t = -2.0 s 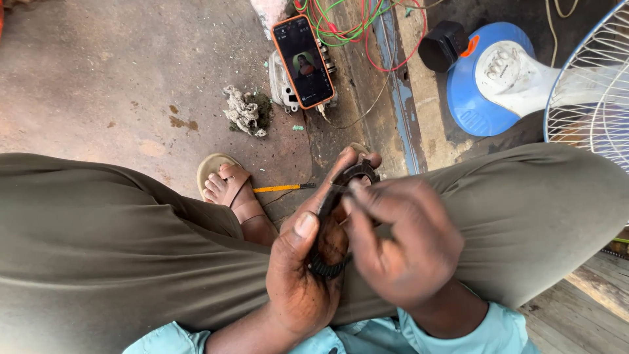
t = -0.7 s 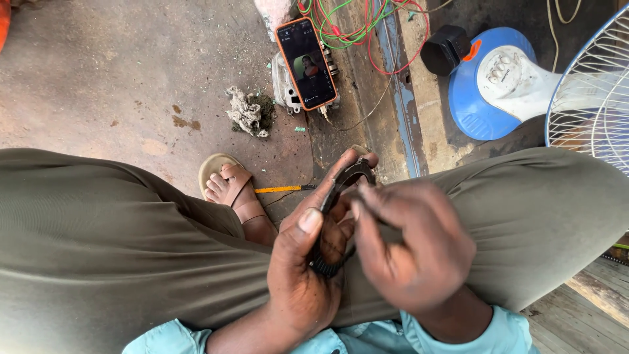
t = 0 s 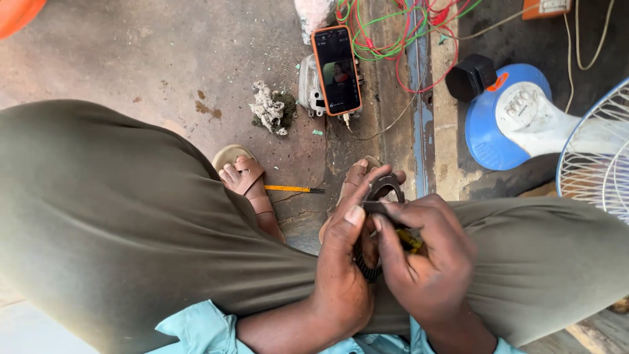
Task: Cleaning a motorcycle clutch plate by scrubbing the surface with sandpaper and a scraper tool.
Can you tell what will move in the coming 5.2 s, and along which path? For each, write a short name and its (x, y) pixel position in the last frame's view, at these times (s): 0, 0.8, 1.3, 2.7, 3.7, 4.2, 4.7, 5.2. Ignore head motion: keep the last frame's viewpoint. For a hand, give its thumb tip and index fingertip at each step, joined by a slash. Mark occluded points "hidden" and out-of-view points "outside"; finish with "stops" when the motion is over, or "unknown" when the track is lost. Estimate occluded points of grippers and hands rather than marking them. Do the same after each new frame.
black ring-shaped clutch plate: (377, 226) (369, 231) (381, 237) (395, 233) (411, 244) stops
yellow-handled metal scraper: (385, 216) (397, 204) (397, 211) (367, 233) (378, 251) (382, 243) (368, 243) (374, 236)
left hand: (351, 209)/(383, 175) (338, 223)/(375, 172) (347, 223)/(387, 174) (362, 247)/(397, 173) (395, 266)/(419, 187) (394, 253)/(423, 196) (377, 256)/(406, 183) (382, 246)/(410, 185)
right hand: (384, 213)/(395, 204) (393, 205)/(405, 193) (392, 214)/(403, 192) (380, 247)/(381, 224) (391, 275)/(393, 244) (394, 264)/(397, 233) (381, 265)/(383, 236) (386, 258)/(390, 229)

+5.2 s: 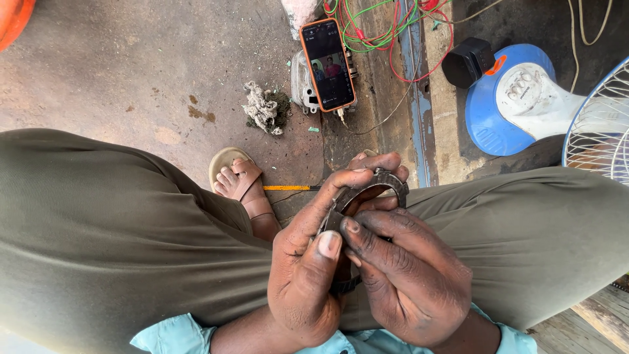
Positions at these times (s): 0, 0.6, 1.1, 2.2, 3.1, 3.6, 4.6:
yellow-handled metal scraper: (338, 226) (338, 242) (343, 238) (341, 225) (336, 240) (331, 209) (328, 220)
left hand: (326, 237)/(369, 169) (327, 252)/(370, 172) (335, 246)/(378, 175) (337, 236)/(372, 176) (336, 245)/(368, 179) (325, 210)/(352, 160) (297, 210)/(347, 160)
right hand: (354, 248)/(352, 217) (354, 262)/(352, 234) (360, 265)/(358, 233) (358, 254)/(356, 221) (358, 263)/(349, 233) (353, 241)/(346, 211) (351, 249)/(343, 215)

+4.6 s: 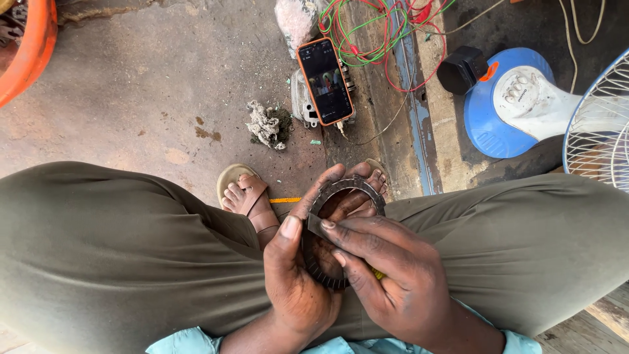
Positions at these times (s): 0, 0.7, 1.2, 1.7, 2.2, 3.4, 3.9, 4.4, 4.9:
black ring-shaped clutch plate: (342, 232) (344, 235) (347, 238) (351, 237) (355, 237) (346, 227) (345, 229) (346, 236) (345, 237)
left hand: (288, 220)/(337, 170) (306, 241)/(346, 172) (320, 248)/(352, 173) (320, 248)/(352, 173) (328, 243)/(355, 171) (304, 220)/(337, 165) (307, 237)/(343, 168) (309, 243)/(351, 175) (312, 237)/(349, 176)
right hand: (344, 255)/(334, 223) (342, 261)/(335, 232) (344, 258)/(336, 232) (343, 257)/(333, 226) (349, 256)/(340, 228) (334, 247)/(327, 212) (342, 253)/(333, 221) (339, 254)/(333, 225) (339, 244)/(334, 219)

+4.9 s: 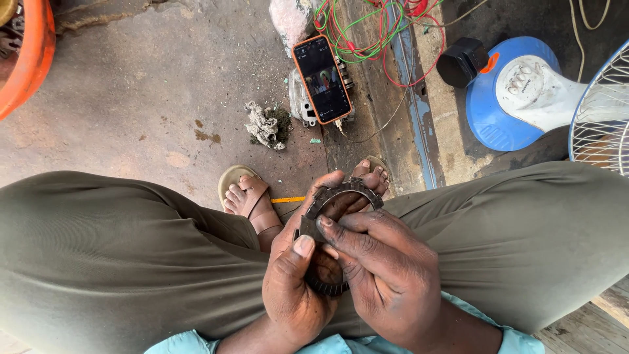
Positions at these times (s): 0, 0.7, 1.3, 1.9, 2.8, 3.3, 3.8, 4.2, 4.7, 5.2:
yellow-handled metal scraper: (313, 231) (313, 224) (315, 218) (306, 232) (345, 209) (332, 215) (325, 220) (325, 219) (321, 225) (324, 221)
left hand: (302, 238)/(343, 174) (256, 244)/(333, 177) (261, 247)/(329, 173) (254, 254)/(326, 175) (268, 245)/(338, 174) (271, 242)/(333, 169) (268, 251)/(333, 177) (266, 248)/(333, 179) (271, 249)/(331, 181) (270, 251)/(341, 190)
right hand: (334, 244)/(327, 219) (329, 242)/(322, 215) (327, 237)/(322, 210) (326, 251)/(318, 223) (349, 231)/(351, 190) (336, 230)/(335, 192) (329, 236)/(327, 203) (331, 233)/(329, 204) (333, 240)/(323, 212) (335, 237)/(327, 208)

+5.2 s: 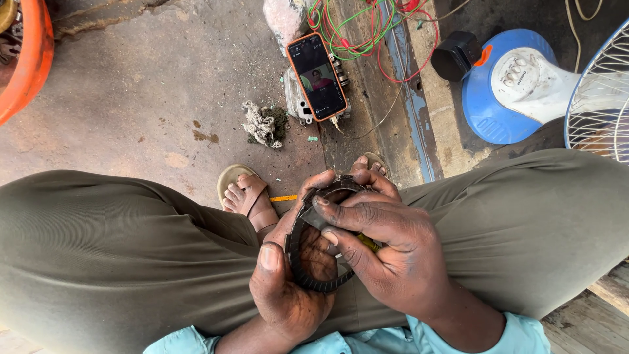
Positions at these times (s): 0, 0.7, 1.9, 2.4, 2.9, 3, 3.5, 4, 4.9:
yellow-handled metal scraper: (318, 218) (313, 221) (327, 199) (327, 199) (327, 202) (320, 207) (313, 214) (319, 209) (328, 216)
left hand: (262, 247)/(335, 187) (263, 238)/(328, 177) (255, 212)/(332, 165) (256, 217)/(330, 168) (257, 219)/(333, 167) (257, 217)/(334, 168) (253, 218)/(331, 165) (241, 225)/(330, 167) (250, 236)/(337, 169)
right hand: (330, 234)/(321, 205) (325, 239)/(315, 210) (328, 220)/(319, 191) (327, 216)/(322, 191) (328, 216)/(324, 188) (323, 222)/(319, 194) (321, 226)/(319, 195) (327, 225)/(324, 193) (340, 235)/(332, 201)

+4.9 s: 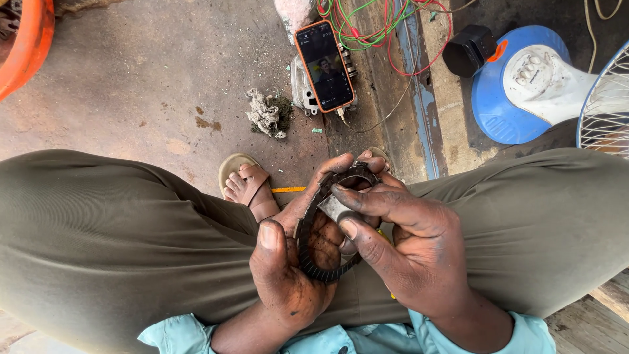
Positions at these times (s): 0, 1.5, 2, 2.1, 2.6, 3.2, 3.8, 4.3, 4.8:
yellow-handled metal scraper: (337, 207) (347, 198) (334, 212) (348, 196) (347, 185) (319, 218) (329, 200) (320, 199) (329, 201)
left hand: (258, 224)/(348, 159) (256, 224)/(355, 161) (257, 230)/(348, 161) (256, 230)/(346, 161) (252, 225)/(335, 158) (244, 218)/(336, 155) (242, 213)/(336, 151) (239, 204)/(337, 154) (253, 217)/(355, 163)
right hand: (348, 227)/(341, 192) (349, 218)/(349, 188) (347, 224)/(338, 196) (349, 218)/(343, 189) (348, 209)/(342, 180) (335, 218)/(325, 193) (337, 219)/(323, 195) (331, 217)/(326, 192) (331, 218)/(336, 191)

